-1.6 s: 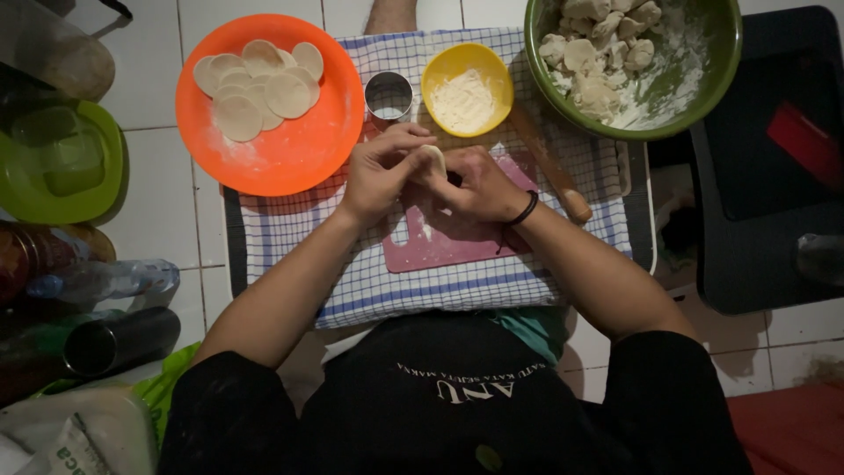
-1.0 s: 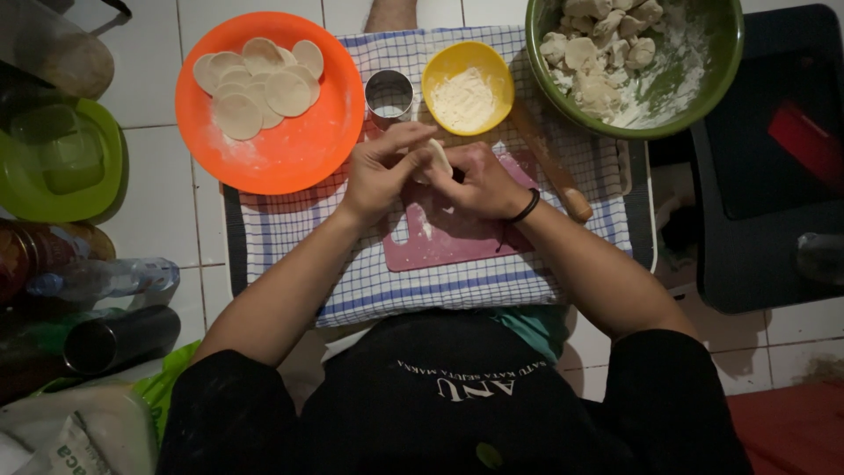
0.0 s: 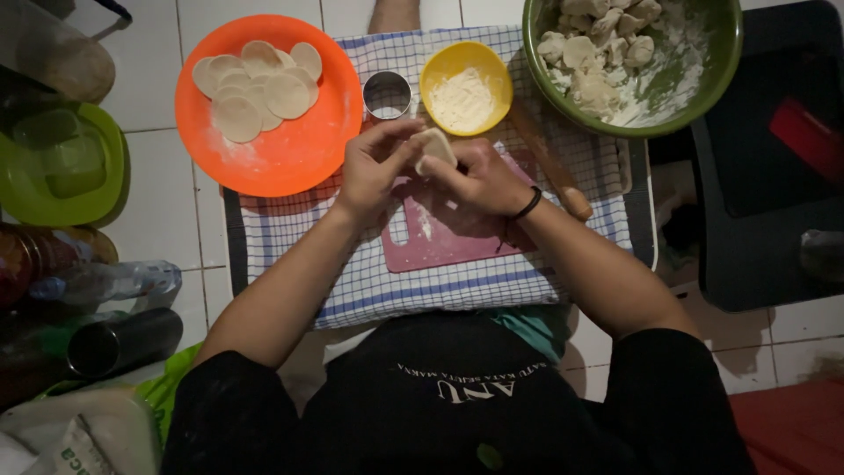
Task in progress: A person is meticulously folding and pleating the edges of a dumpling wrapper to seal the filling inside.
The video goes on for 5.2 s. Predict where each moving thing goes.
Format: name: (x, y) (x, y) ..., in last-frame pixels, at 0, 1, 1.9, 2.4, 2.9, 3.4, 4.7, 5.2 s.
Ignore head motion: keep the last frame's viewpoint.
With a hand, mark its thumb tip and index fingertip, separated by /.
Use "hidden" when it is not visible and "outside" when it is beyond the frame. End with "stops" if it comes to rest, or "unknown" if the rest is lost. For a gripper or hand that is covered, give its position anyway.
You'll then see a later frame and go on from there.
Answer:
round dough wrapper: (434, 148) (430, 156) (436, 156) (438, 161) (445, 151) (447, 151) (432, 166) (431, 173)
left hand: (422, 139)/(421, 122) (420, 144)/(421, 151) (433, 147)/(433, 151) (433, 152)/(429, 154) (427, 150)/(430, 156) (432, 149)/(431, 163) (431, 143)/(435, 146) (432, 150)/(435, 150)

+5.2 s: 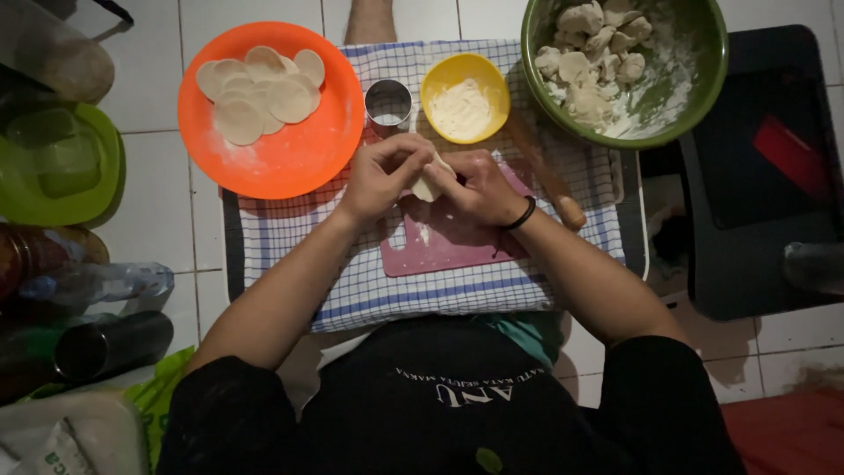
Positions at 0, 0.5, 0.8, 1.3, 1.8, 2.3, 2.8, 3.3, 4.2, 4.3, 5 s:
round dough wrapper: (430, 177) (426, 178) (427, 175) (431, 167) (431, 166) (435, 161) (440, 164) (442, 161) (434, 178) stops
left hand: (431, 154)/(434, 155) (429, 149)/(430, 155) (428, 146)/(430, 155) (432, 153)/(436, 155) (436, 161)/(422, 176) (436, 148)/(436, 160) (435, 156)/(422, 188) (447, 174)/(431, 200) (442, 188)/(422, 215) (439, 184)/(420, 212) (431, 161)/(435, 180)
right hand: (426, 172)/(451, 194) (426, 171)/(448, 199) (427, 167)/(453, 193) (433, 174)/(456, 196) (425, 190)/(449, 203) (433, 174)/(448, 193) (432, 178)/(452, 194) (441, 169)/(458, 192) (442, 156)/(454, 179) stops

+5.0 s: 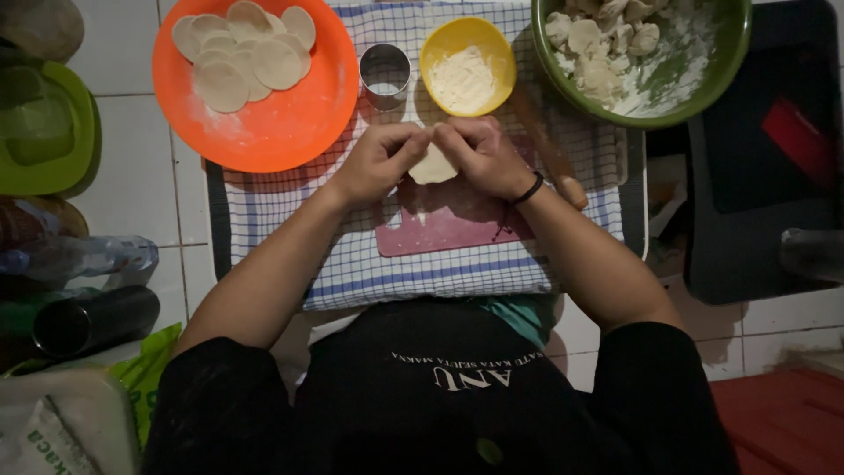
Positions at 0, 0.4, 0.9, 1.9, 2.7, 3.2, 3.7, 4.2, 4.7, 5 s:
round dough wrapper: (433, 158) (434, 156) (431, 158) (429, 138) (436, 142) (434, 142) (439, 152) (431, 140) (427, 136) (424, 145)
left hand: (426, 137)/(430, 157) (424, 136)/(427, 146) (428, 133)/(435, 140) (434, 142)/(437, 108) (420, 121)/(425, 129) (403, 105)/(427, 110) (432, 141)/(432, 144) (422, 124)/(424, 109) (423, 122)/(423, 105) (410, 120)/(413, 112)
right hand: (436, 131)/(456, 164) (442, 128)/(457, 159) (426, 154)/(453, 175) (423, 165)/(439, 180) (422, 162)/(439, 177) (418, 154)/(439, 175) (419, 167)/(446, 183) (428, 146)/(446, 176) stops

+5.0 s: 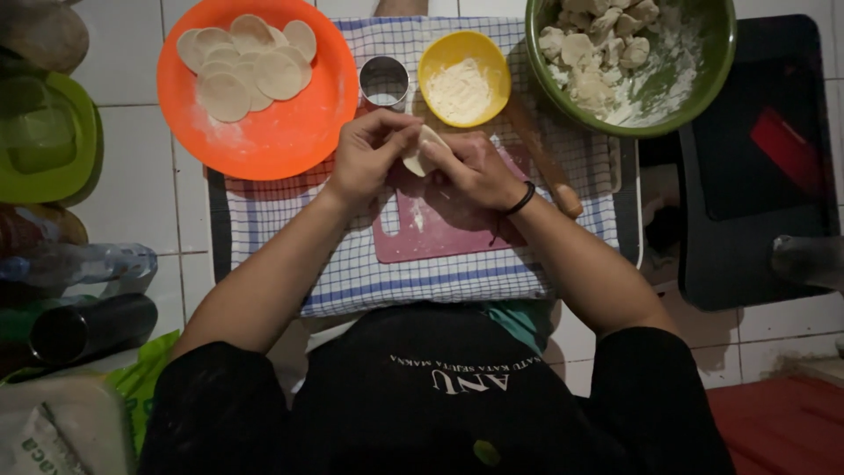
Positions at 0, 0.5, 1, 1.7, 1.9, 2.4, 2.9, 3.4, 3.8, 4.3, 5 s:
left hand: (410, 126)/(413, 119) (423, 139)/(424, 121) (426, 136)/(425, 140) (428, 140)/(434, 119) (425, 135)/(426, 137) (426, 150)/(438, 124) (434, 150)/(434, 158) (427, 129)/(434, 151) (424, 131)/(438, 138) (427, 133)/(431, 135) (429, 143)/(435, 137)
right hand: (423, 151)/(440, 180) (418, 161)/(437, 178) (426, 158)/(443, 176) (427, 150)/(441, 177) (428, 152)/(448, 180) (426, 151)/(452, 179) (443, 133)/(456, 165) (438, 142)/(446, 167) (428, 153)/(446, 183) (421, 157)/(449, 182) (422, 171)/(454, 187)

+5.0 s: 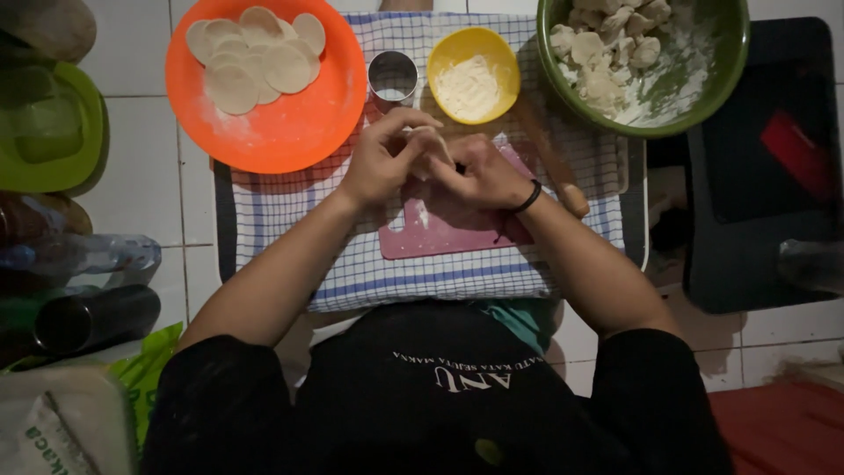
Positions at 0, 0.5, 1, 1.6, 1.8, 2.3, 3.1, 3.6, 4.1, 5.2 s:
round dough wrapper: (430, 149) (425, 146) (431, 140) (432, 160) (430, 159) (433, 151) (434, 155) (441, 144) (439, 128) (426, 120)
left hand: (433, 139)/(439, 134) (428, 130)/(427, 134) (419, 115)/(428, 140) (431, 134)/(429, 144) (431, 135)/(429, 143) (427, 128)/(430, 134) (432, 137)/(431, 145) (427, 133)/(429, 144) (427, 126)/(431, 134) (419, 104)/(427, 108)
right hand: (426, 167)/(457, 184) (422, 157)/(444, 179) (440, 143)/(457, 171) (447, 134)/(452, 166) (446, 137)/(450, 168) (434, 143)/(456, 170) (419, 169)/(451, 186) (427, 168)/(447, 180) (432, 153)/(448, 174) (418, 140)/(440, 160)

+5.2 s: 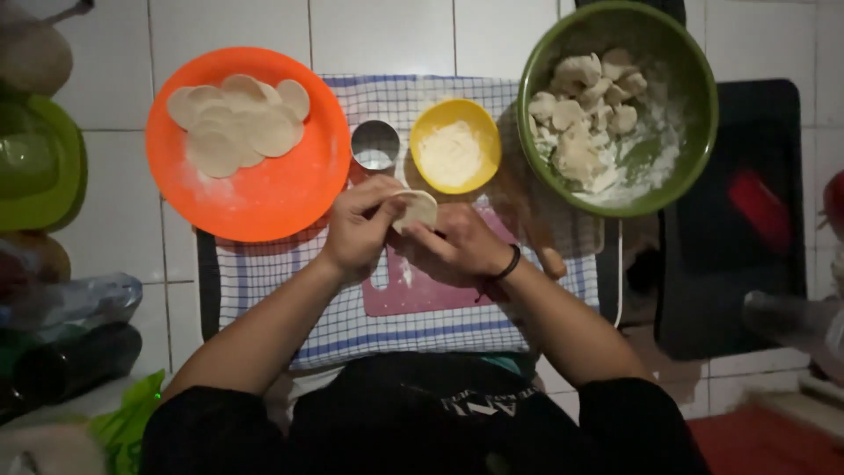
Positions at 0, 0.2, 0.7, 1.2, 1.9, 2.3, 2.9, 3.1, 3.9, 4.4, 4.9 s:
round dough wrapper: (415, 211) (415, 214) (408, 231) (415, 241) (411, 243) (413, 234) (410, 245) (415, 242) (413, 252) stops
left hand: (409, 198)/(416, 201) (411, 200)/(415, 203) (406, 225)/(407, 224) (408, 231)/(408, 241) (417, 243)/(413, 237) (413, 240)/(408, 238) (405, 235)/(404, 241) (410, 240)/(412, 242) (412, 246)/(408, 248) (415, 248)/(412, 238) (414, 244)/(414, 235)
right hand: (408, 231)/(429, 246) (400, 243)/(415, 244) (404, 250)/(420, 257) (408, 257)/(434, 273) (406, 252)/(423, 261) (416, 235)/(418, 230) (414, 246)/(418, 246) (419, 237)/(424, 236) (423, 245)/(417, 242) (423, 242)/(418, 237) (422, 242)/(426, 240)

